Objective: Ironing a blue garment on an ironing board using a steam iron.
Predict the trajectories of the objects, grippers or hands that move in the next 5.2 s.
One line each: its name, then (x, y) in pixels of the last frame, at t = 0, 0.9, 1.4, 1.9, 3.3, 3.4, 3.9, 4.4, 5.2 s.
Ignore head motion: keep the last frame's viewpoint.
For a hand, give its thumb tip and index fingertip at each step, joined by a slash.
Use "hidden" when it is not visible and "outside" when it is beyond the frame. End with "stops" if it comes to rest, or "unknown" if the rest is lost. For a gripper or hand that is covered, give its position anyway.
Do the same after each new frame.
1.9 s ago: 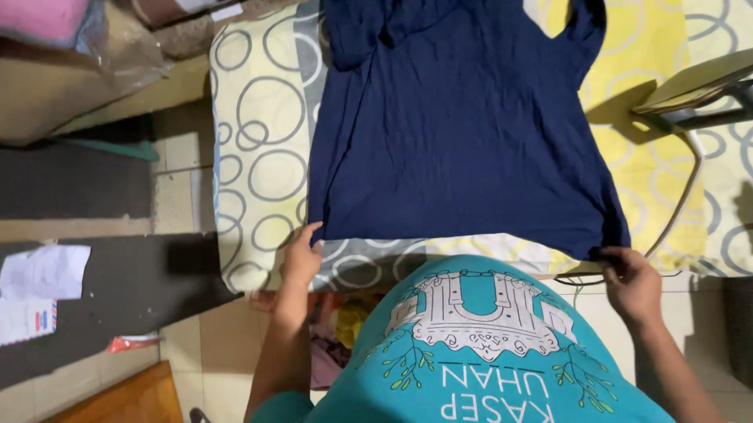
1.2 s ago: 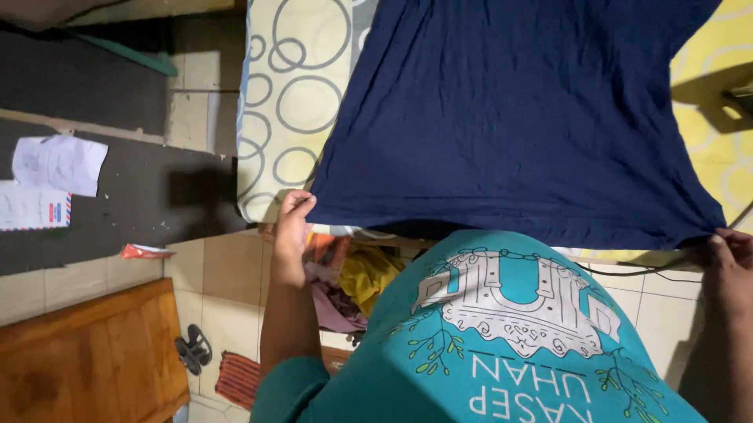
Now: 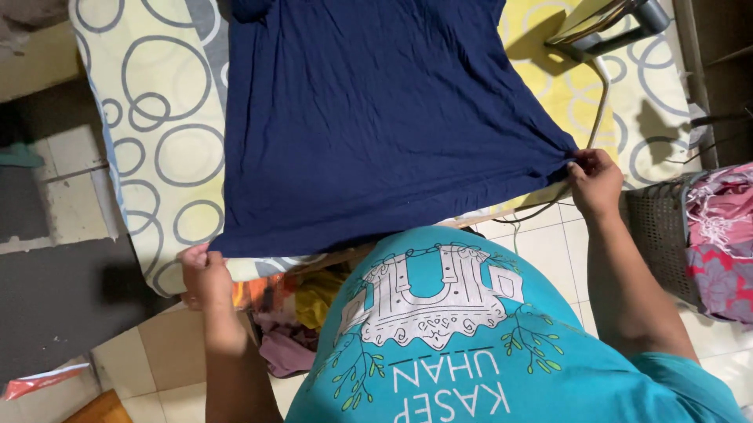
navy blue long-sleeved shirt: (376, 88) (384, 88) (360, 30) (371, 32) (375, 95) (376, 97) (372, 99) (372, 100) (381, 105)
left hand: (212, 258)/(208, 247) (193, 269)/(183, 249) (101, 200)/(119, 187) (186, 197)/(195, 187) (268, 260)/(273, 254) (272, 269)/(276, 266) (274, 248)/(290, 251) (291, 242)/(289, 248) (347, 250)/(348, 261)
right hand: (571, 163)/(574, 156) (629, 170)/(628, 153) (648, 75)/(629, 71) (609, 109)/(611, 87) (566, 169)/(567, 170) (568, 179)/(570, 180) (561, 154)/(593, 137) (541, 166)/(542, 178) (463, 218)/(466, 230)

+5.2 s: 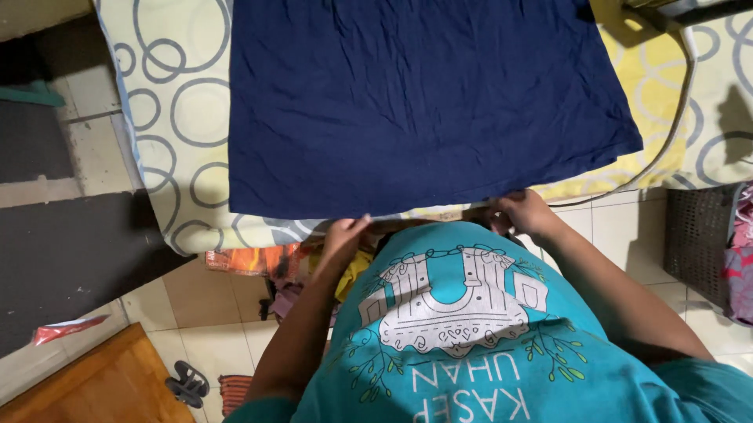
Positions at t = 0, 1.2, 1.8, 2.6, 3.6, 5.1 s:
navy blue long-sleeved shirt: (418, 65) (417, 74) (418, 79) (424, 65) (433, 54) outside
corded steam iron: (676, 8) hidden hidden hidden hidden outside
left hand: (364, 218)/(363, 229) (392, 209)/(388, 208) (389, 211)/(389, 212) (301, 208)/(301, 202) (276, 205)/(268, 207) (286, 179)/(279, 182)
right hand: (490, 199)/(491, 211) (508, 183)/(516, 185) (451, 204)/(454, 198) (460, 203)/(461, 198) (458, 199)/(449, 198) outside

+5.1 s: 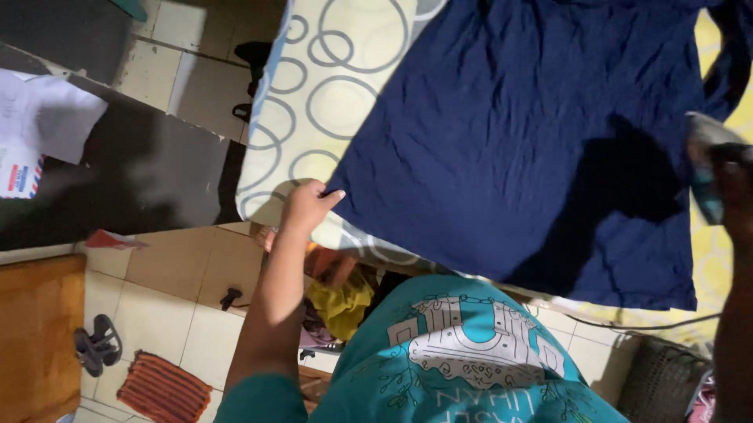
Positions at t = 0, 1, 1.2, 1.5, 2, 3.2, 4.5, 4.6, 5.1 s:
navy blue long-sleeved shirt: (547, 123) (523, 41) stops
corded steam iron: (718, 165) (461, 2) (437, 55) outside (415, 61) (396, 91) (463, 58) (426, 90) (361, 97)
left hand: (338, 192)/(325, 190) (317, 184)/(302, 187) (317, 184)/(298, 185) (315, 183)/(297, 184) (314, 186)/(306, 193) (313, 181)/(311, 187) (313, 177)/(306, 183) (315, 176)/(313, 180) (314, 170)/(307, 184)
right hand: (707, 154)/(707, 163) outside (422, 61)/(445, 41) outside (420, 63)/(426, 56) (397, 92)/(407, 95) (455, 53)/(488, 51) (425, 95)/(448, 88) (360, 113)/(372, 94)

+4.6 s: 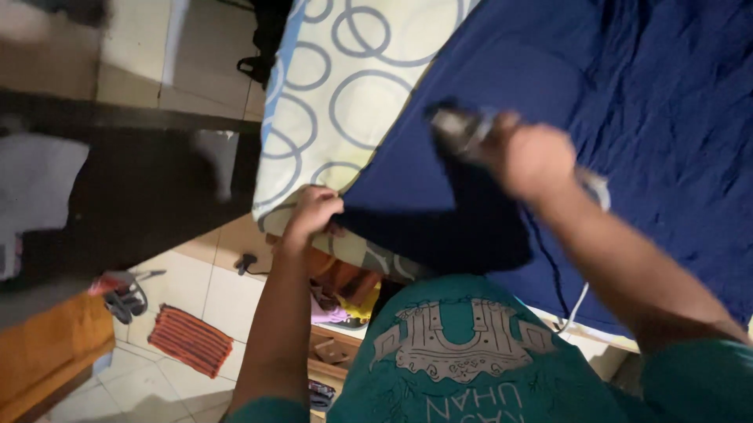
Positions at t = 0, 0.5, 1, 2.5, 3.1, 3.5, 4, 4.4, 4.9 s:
corded steam iron: (482, 139) (405, 138) (390, 176) (420, 231) (418, 210) (546, 50) (471, 226) (541, 146) (492, 246)
left hand: (343, 207)/(339, 209) (343, 206)/(334, 220) (276, 237)/(278, 254) (336, 208)/(312, 174) (337, 215)/(313, 179) (342, 220)/(317, 182) (338, 222)/(312, 183) (341, 212)/(314, 171) (357, 154)/(340, 156)
right hand: (480, 147)/(509, 140) (402, 157)/(418, 136) (379, 189)/(388, 178) (402, 242)/(415, 244) (399, 223)/(412, 210) (540, 27)/(576, 29) (470, 236)/(471, 226) (536, 146)/(569, 145) (489, 266)/(501, 257)

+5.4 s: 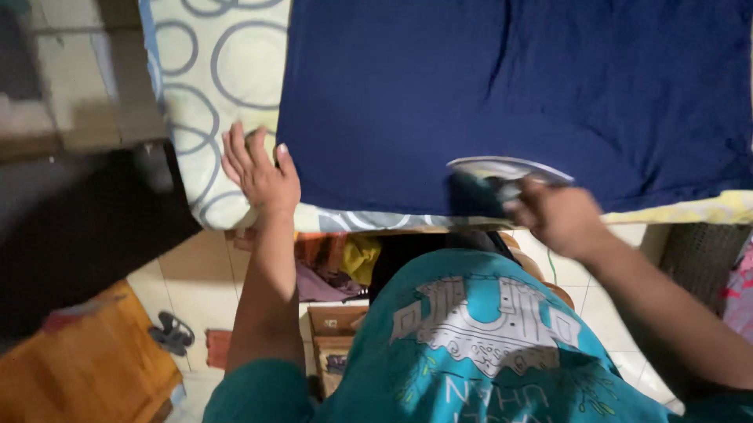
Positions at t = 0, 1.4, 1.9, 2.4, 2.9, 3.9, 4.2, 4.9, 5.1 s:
corded steam iron: (508, 184) (439, 189) (473, 187) (578, 121) (562, 126) (596, 119) (486, 170) (715, 120) (734, 92)
left hand: (278, 145)/(265, 130) (249, 127)/(227, 101) (244, 121)/(223, 96) (247, 124)/(227, 95) (247, 125)/(231, 98) (251, 129)/(233, 105) (259, 128)/(240, 105) (262, 139)/(243, 112) (262, 143)/(242, 116)
right hand: (509, 207)/(529, 199) (424, 237)/(441, 221) (471, 230)/(487, 209) (595, 136)/(620, 135) (574, 140)/(596, 142) (607, 120)/(627, 128) (466, 202)/(484, 183) (724, 116)/outside (743, 75)/outside

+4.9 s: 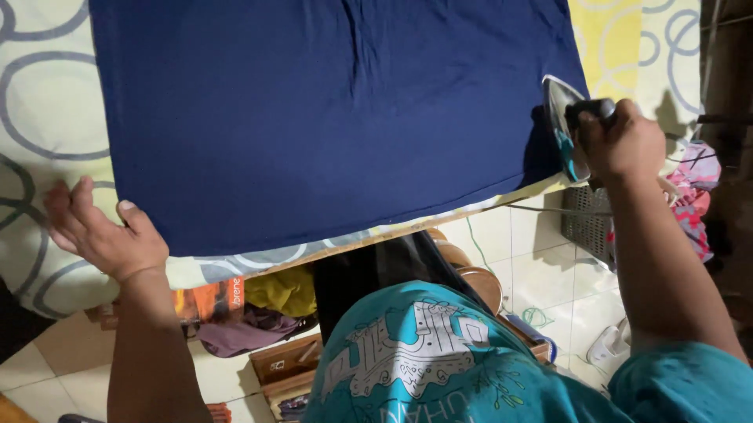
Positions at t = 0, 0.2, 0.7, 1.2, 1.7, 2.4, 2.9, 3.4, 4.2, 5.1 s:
navy blue long-sleeved shirt: (347, 71) (347, 71) (347, 71) (347, 71) (347, 71) (357, 59) (368, 42) stops
corded steam iron: (573, 127) (583, 100) (539, 110) (541, 90) (540, 64) (567, 86) (567, 86) (588, 84) (383, 189) (330, 142)
left hand: (124, 206)/(88, 180) (127, 208)/(90, 184) (120, 203)/(88, 182) (118, 207)/(87, 187) (127, 215)/(96, 193) (147, 240)/(114, 222) (131, 232)/(93, 213) (153, 162)/(129, 140) (65, 24)/(46, 30) (51, 36)/(34, 44)
right hand: (588, 111)/(617, 124) (597, 72)/(624, 89) (553, 89)/(585, 105) (549, 64)/(576, 83) (549, 28)/(579, 45) outside (578, 16)/outside (582, 53)/(595, 76) (365, 202)/(394, 187) (330, 154)/(358, 134)

